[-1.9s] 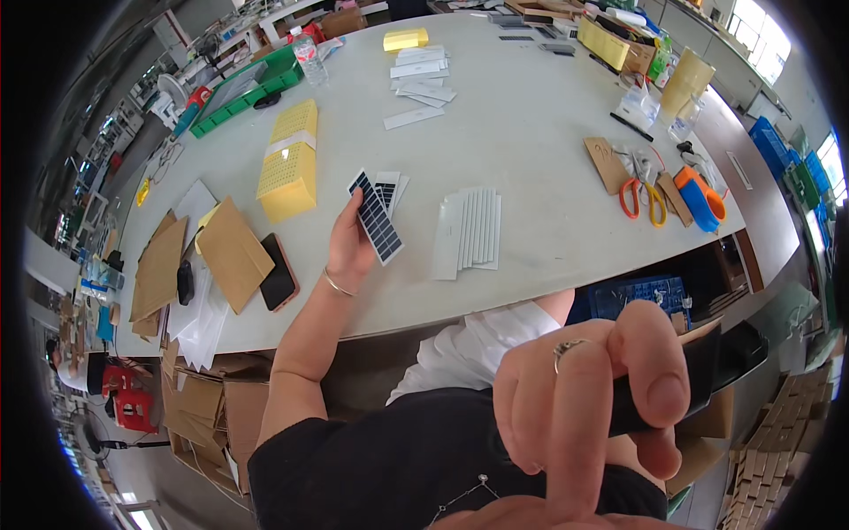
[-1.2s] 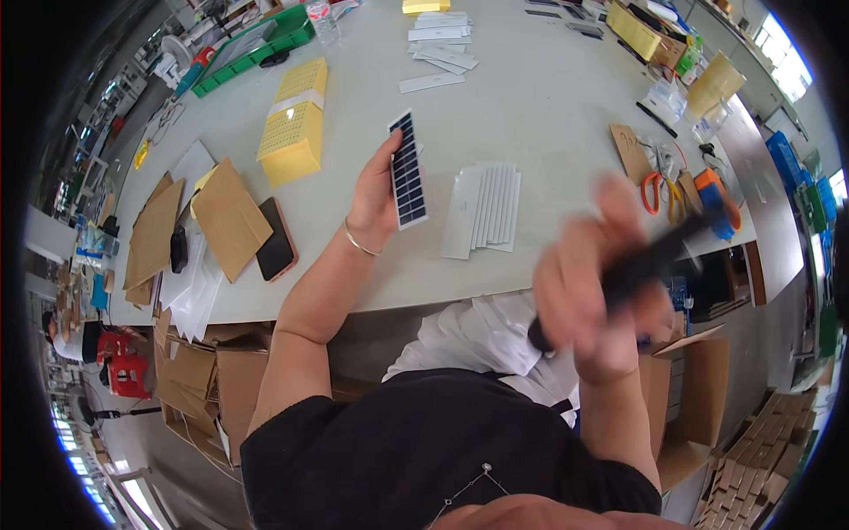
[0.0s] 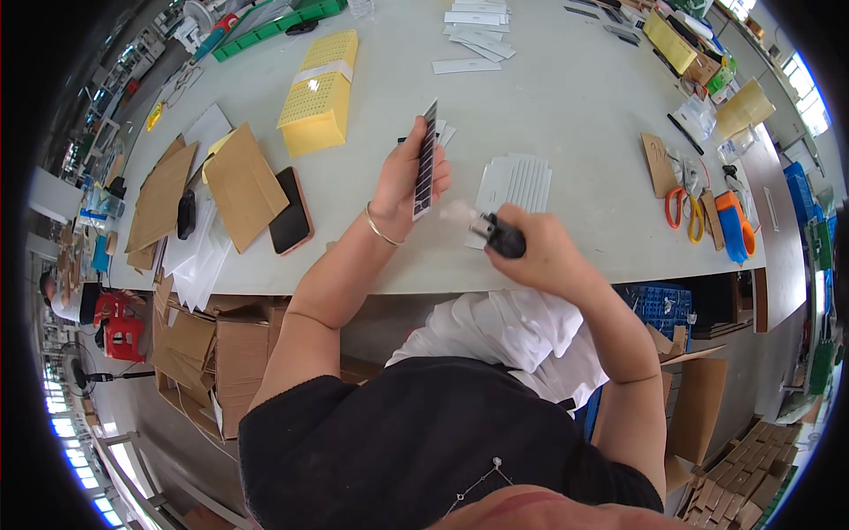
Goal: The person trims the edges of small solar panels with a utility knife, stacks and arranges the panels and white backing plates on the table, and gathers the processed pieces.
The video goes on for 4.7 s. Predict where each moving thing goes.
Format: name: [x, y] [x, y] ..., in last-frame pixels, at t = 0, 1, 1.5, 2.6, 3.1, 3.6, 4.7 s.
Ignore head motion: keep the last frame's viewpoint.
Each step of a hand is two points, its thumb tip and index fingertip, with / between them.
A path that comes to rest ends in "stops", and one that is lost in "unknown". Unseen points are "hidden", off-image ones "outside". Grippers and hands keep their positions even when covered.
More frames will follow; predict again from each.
black utility knife: [494, 231] [547, 203] [581, 207] [590, 217] [598, 223] [583, 224] [479, 309]
small solar panel: [488, 193] [488, 193] [488, 193] [491, 195] [481, 160] [488, 192] [536, 173]
left hand: [424, 120]/[426, 154] [418, 115]/[427, 140] [466, 194]/[465, 149] [469, 239]/[484, 195] [464, 171]/[466, 157] [463, 141]/[475, 155] [518, 123]/[510, 155]
right hand: [497, 252]/[503, 235] [510, 208]/[518, 215] [548, 201]/[552, 210] [566, 205]/[567, 214] [575, 210]/[573, 215] [557, 220]/[558, 220] [493, 323]/[488, 299]

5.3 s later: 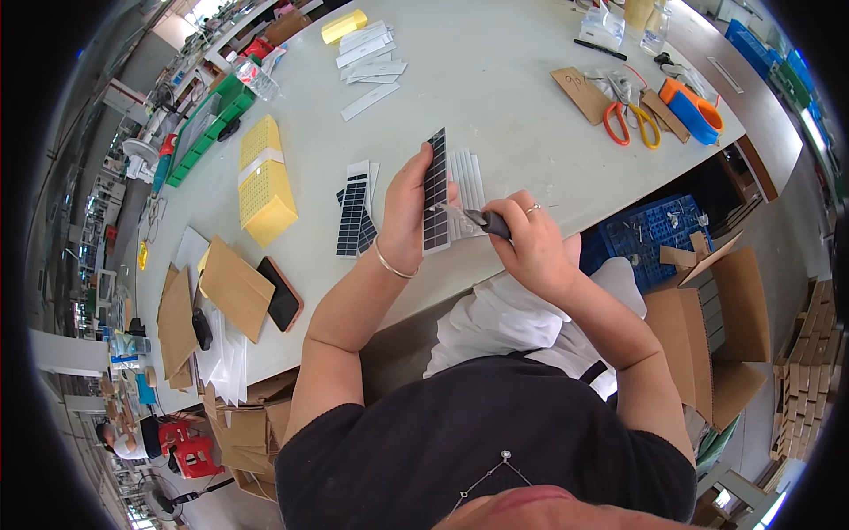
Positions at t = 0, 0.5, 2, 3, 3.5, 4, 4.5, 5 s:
black utility knife: [488, 221] [517, 174] hidden [562, 192] stops
small solar panel: [435, 192] [449, 212] [457, 183] [374, 190] [368, 201] [365, 204] [359, 210] [359, 210]
left hand: [426, 142]/[433, 176] [443, 157]/[461, 176] [419, 139]/[439, 140] [352, 160]/[354, 160] [348, 171]/[351, 173] [346, 175]/[349, 176] [399, 215]/[381, 188] [430, 245]/[429, 206]
right hand: [496, 234]/[492, 211] [492, 188]/[500, 173] unknown

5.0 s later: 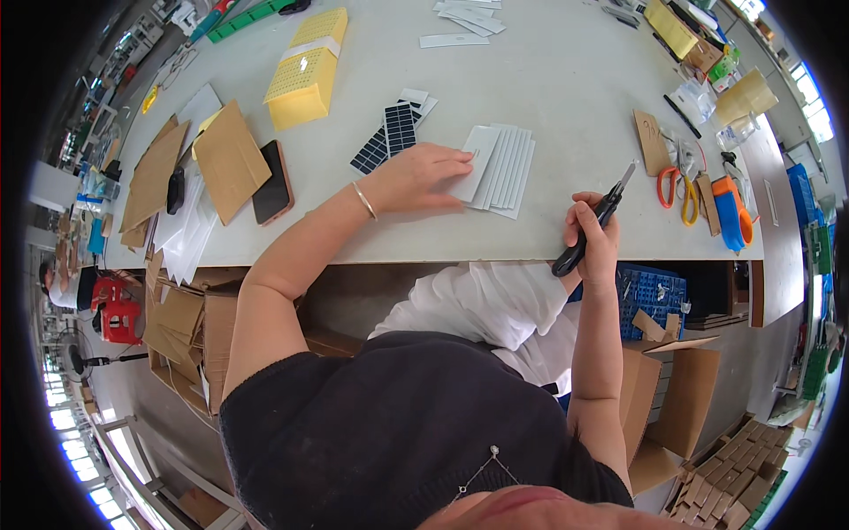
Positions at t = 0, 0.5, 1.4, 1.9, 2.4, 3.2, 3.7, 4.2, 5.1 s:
black utility knife: [598, 217] [564, 216] [477, 280] [555, 218] [584, 212] stops
small solar panel: [474, 162] [449, 147] [471, 170] [433, 152] [378, 145] [384, 140] stops
small solar panel: hidden [479, 168] [479, 168] [479, 168] [479, 168] [479, 168] [473, 160] [465, 129] [447, 139]
left hand: [450, 202]/[468, 166] [433, 86]/[442, 104] [486, 107]/[481, 135] [443, 89]/[443, 105] [389, 104]/[378, 103] [461, 215]/[480, 161] [445, 197]/[472, 159] [432, 143]/[451, 129] [425, 112]/[431, 114]
right hand: [579, 203]/[574, 198] [536, 219]/[540, 211] [475, 291]/[487, 272] [529, 220]/[543, 228] [557, 204]/[563, 212] stops

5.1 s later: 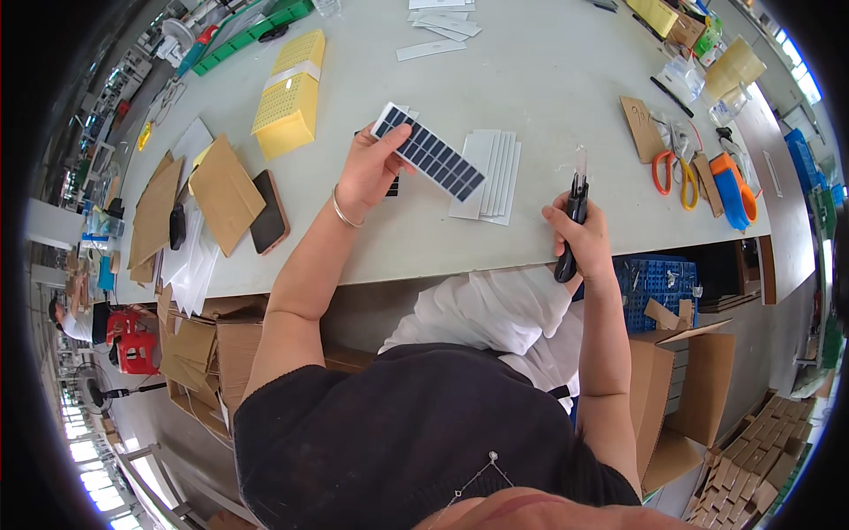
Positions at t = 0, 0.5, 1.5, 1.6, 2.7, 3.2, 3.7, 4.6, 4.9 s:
black utility knife: [574, 215] [537, 217] [520, 216] [519, 218] [448, 319] [529, 205] [488, 219] [553, 177] [514, 272]
small solar panel: [428, 152] [464, 220] [466, 219] [466, 218] [457, 194] [449, 204] [455, 209] [447, 217] [367, 166]
left hand: [404, 127]/[410, 129] [466, 151]/[488, 179] [476, 151]/[472, 195] [476, 151]/[474, 194] [454, 142]/[458, 182] [454, 147]/[454, 188] [457, 152]/[457, 194] [448, 149]/[447, 191] [374, 129]/[357, 126]
right hand: [546, 210]/[555, 214] [510, 223]/[523, 223] [507, 232]/[515, 220] [506, 235]/[514, 224] [483, 313]/[479, 296] [511, 230]/[531, 224] [522, 212]/[524, 204] [545, 185]/[551, 172] [508, 273]/[516, 256]

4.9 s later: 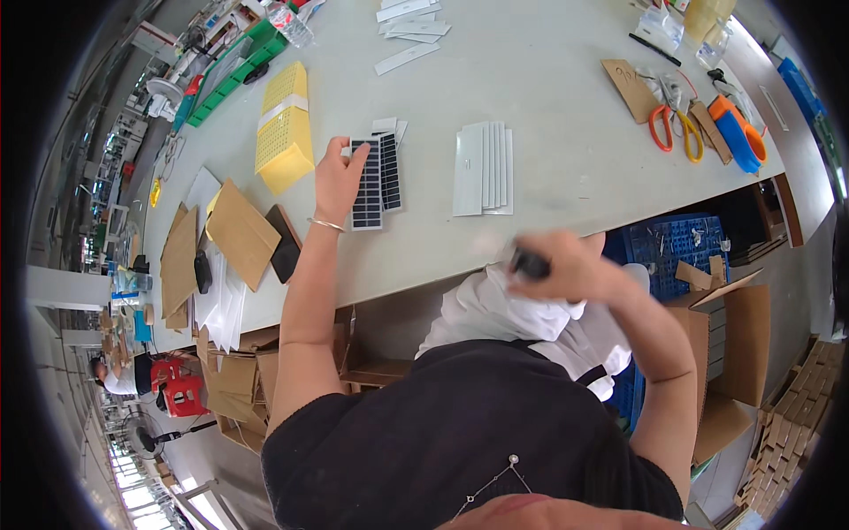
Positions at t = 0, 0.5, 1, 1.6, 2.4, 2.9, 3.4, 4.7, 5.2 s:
black utility knife: [525, 261] [553, 239] [562, 240] [515, 192] [525, 224] [540, 208] [558, 202] [519, 204] [493, 293]
small solar panel: [468, 171] [468, 171] [444, 162] [447, 237] [424, 206] [403, 196] [376, 194] stops
small solar panel: hidden hidden [471, 167] [471, 167] [471, 167] [471, 167] [471, 167] [476, 234] [452, 201]
left hand: [366, 147]/[351, 148] [469, 225]/[463, 164] [439, 190]/[436, 163] [455, 152]/[466, 184] [434, 140]/[444, 161] [402, 130]/[408, 138] [470, 204]/[467, 154] [469, 155]/[485, 169] [447, 129]/[454, 157]
right hand: [519, 263]/[525, 245] [527, 255]/[539, 249] [535, 251]/[546, 247] [496, 211]/[514, 204] [501, 243]/[520, 239] [514, 222]/[532, 221] [534, 207]/[545, 207] [499, 222]/[513, 217] [495, 315]/[496, 296]

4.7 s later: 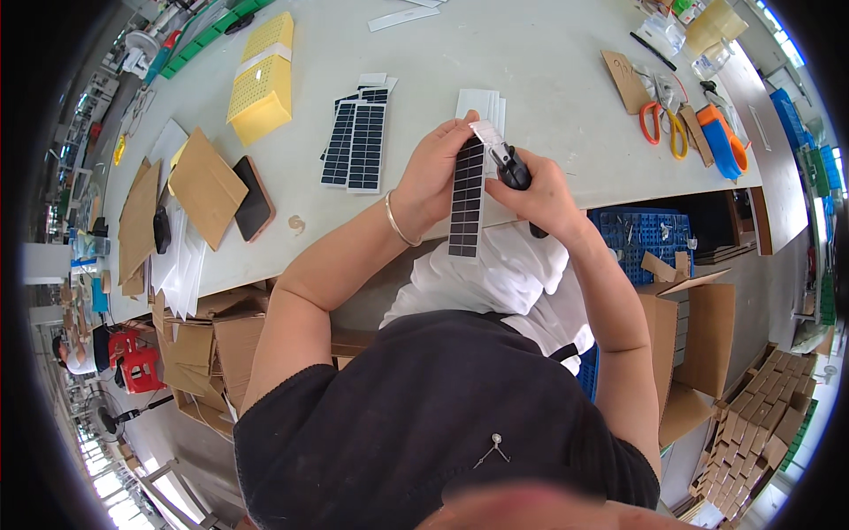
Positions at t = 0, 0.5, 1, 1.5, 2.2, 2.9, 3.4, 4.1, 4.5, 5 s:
black utility knife: [511, 170] [476, 257] [519, 203] [540, 172] [586, 159] [587, 162] [592, 162] [593, 160] [593, 159] [590, 139]
small solar panel: [467, 193] [445, 157] [437, 173] [346, 143] [348, 133] [335, 132] [335, 132] hidden hidden hidden
bunch of white-backed solar panels: hidden hidden hidden [523, 41] [523, 41] [523, 41] [523, 41] [523, 49] [522, 55] [575, 109]
left hand: [468, 113]/[482, 129] [447, 84]/[452, 112] [438, 103]/[442, 127] [358, 95]/[343, 104] [440, 173]/[427, 113] [410, 142]/[409, 109] [409, 139]/[407, 106] [489, 47]/[500, 25] [487, 56]/[486, 42] [523, 118]/[528, 107]
right hand: [489, 185]/[502, 182] [478, 280]/[479, 260] [490, 218]/[505, 216] [513, 176]/[527, 180] [568, 145]/[570, 153] [570, 152]/[571, 160] [576, 149]/[575, 158] [583, 145]/[580, 153] [584, 139]/[582, 150] [598, 111]/[583, 104]

